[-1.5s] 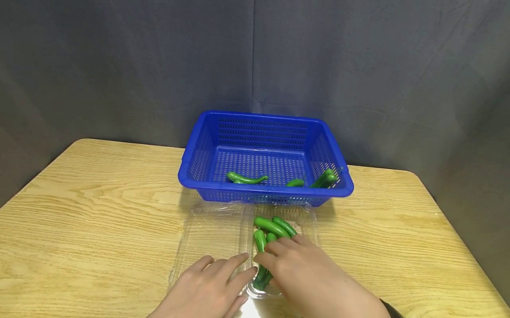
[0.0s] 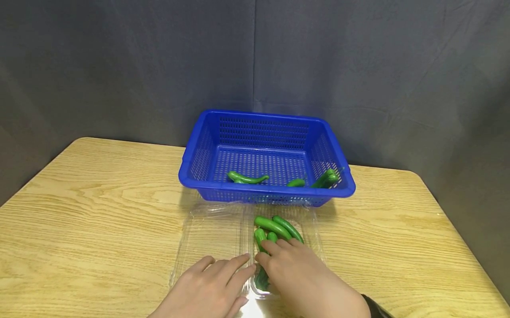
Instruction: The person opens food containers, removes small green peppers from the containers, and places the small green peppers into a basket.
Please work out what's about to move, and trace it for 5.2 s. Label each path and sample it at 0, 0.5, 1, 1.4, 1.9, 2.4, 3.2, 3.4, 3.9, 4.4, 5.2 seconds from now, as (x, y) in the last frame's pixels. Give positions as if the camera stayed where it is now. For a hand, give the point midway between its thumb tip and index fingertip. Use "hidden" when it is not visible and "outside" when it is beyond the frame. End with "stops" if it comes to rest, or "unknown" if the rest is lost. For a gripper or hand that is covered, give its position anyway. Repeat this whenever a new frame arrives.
small green pepper: (273, 239) (272, 248) (272, 257) (271, 265) (272, 265) (274, 262) (277, 252) (275, 245) (283, 218) (290, 203) (294, 188)
small green pepper: (276, 228) (275, 226) (274, 224) (274, 223) (278, 222) (286, 220) (293, 213) (299, 211) (292, 232) stops
small dark green pepper: (291, 228) (291, 228) (288, 224) (288, 224) (292, 222) (296, 222) (301, 232) (302, 235) (306, 243) stops
small curved green pepper: (261, 244) (262, 241) (262, 239) (262, 238) (268, 240) (270, 246) (272, 242) (267, 240) (266, 244) stops
right hand: (266, 263) (269, 258) (272, 251) (269, 251) (274, 248) (277, 250) (279, 248) (279, 240) (286, 217) (293, 204) (298, 188)

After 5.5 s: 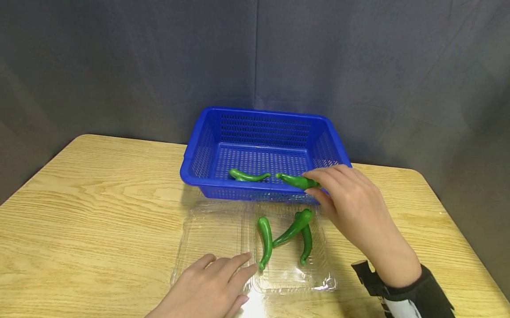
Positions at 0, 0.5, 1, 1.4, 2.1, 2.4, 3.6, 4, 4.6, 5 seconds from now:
small green pepper: (300, 182) (305, 177) (309, 175) (307, 177) (279, 183) stops
right hand: (304, 183) (308, 177) (313, 175) (312, 177) (312, 177) (311, 178) (300, 193) (293, 204) (289, 210) (289, 214)

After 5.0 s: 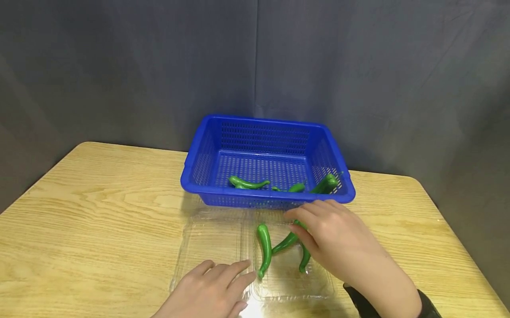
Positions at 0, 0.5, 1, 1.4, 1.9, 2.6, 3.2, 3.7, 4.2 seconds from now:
small green pepper: (289, 240) (289, 240) (286, 243) (287, 247) (285, 246) (276, 247) (278, 248) (282, 241) (282, 247)
right hand: (288, 221) (286, 238) (286, 244) (285, 248) (285, 259) (277, 247) (275, 252) (279, 253) (280, 258)

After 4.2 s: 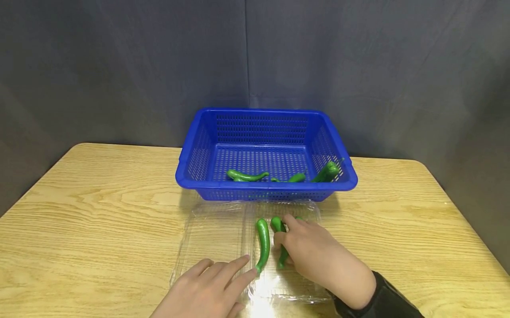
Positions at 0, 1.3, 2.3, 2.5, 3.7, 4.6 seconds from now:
small green pepper: (282, 241) (270, 234) (286, 209) (292, 200) (315, 178) (318, 174)
right hand: (283, 251) (267, 235) (282, 206) (288, 198) (308, 179) (311, 175)

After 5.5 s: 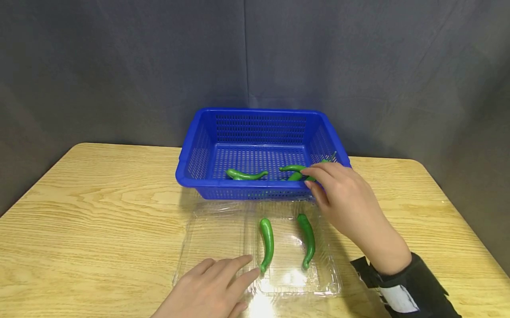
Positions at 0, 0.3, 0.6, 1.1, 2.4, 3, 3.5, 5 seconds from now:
small dark green pepper: (309, 239) (309, 239) (309, 239) (309, 239) (309, 246) (310, 243) (309, 249) (292, 249)
right hand: (302, 178) (298, 182) (290, 192) (286, 207) (298, 240) (305, 244) (305, 250) (291, 250)

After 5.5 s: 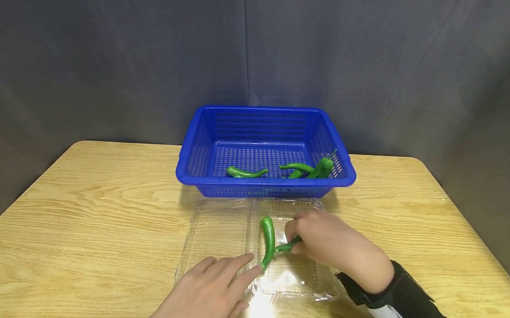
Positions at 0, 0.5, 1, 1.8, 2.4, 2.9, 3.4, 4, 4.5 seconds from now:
small dark green pepper: (292, 243) (295, 234) (292, 228) (281, 212) (286, 193) (302, 177) (308, 175) (314, 173) (316, 175)
right hand: (291, 245) (290, 235) (288, 229) (273, 211) (284, 191) (298, 177) (305, 174) (310, 172) (311, 171)

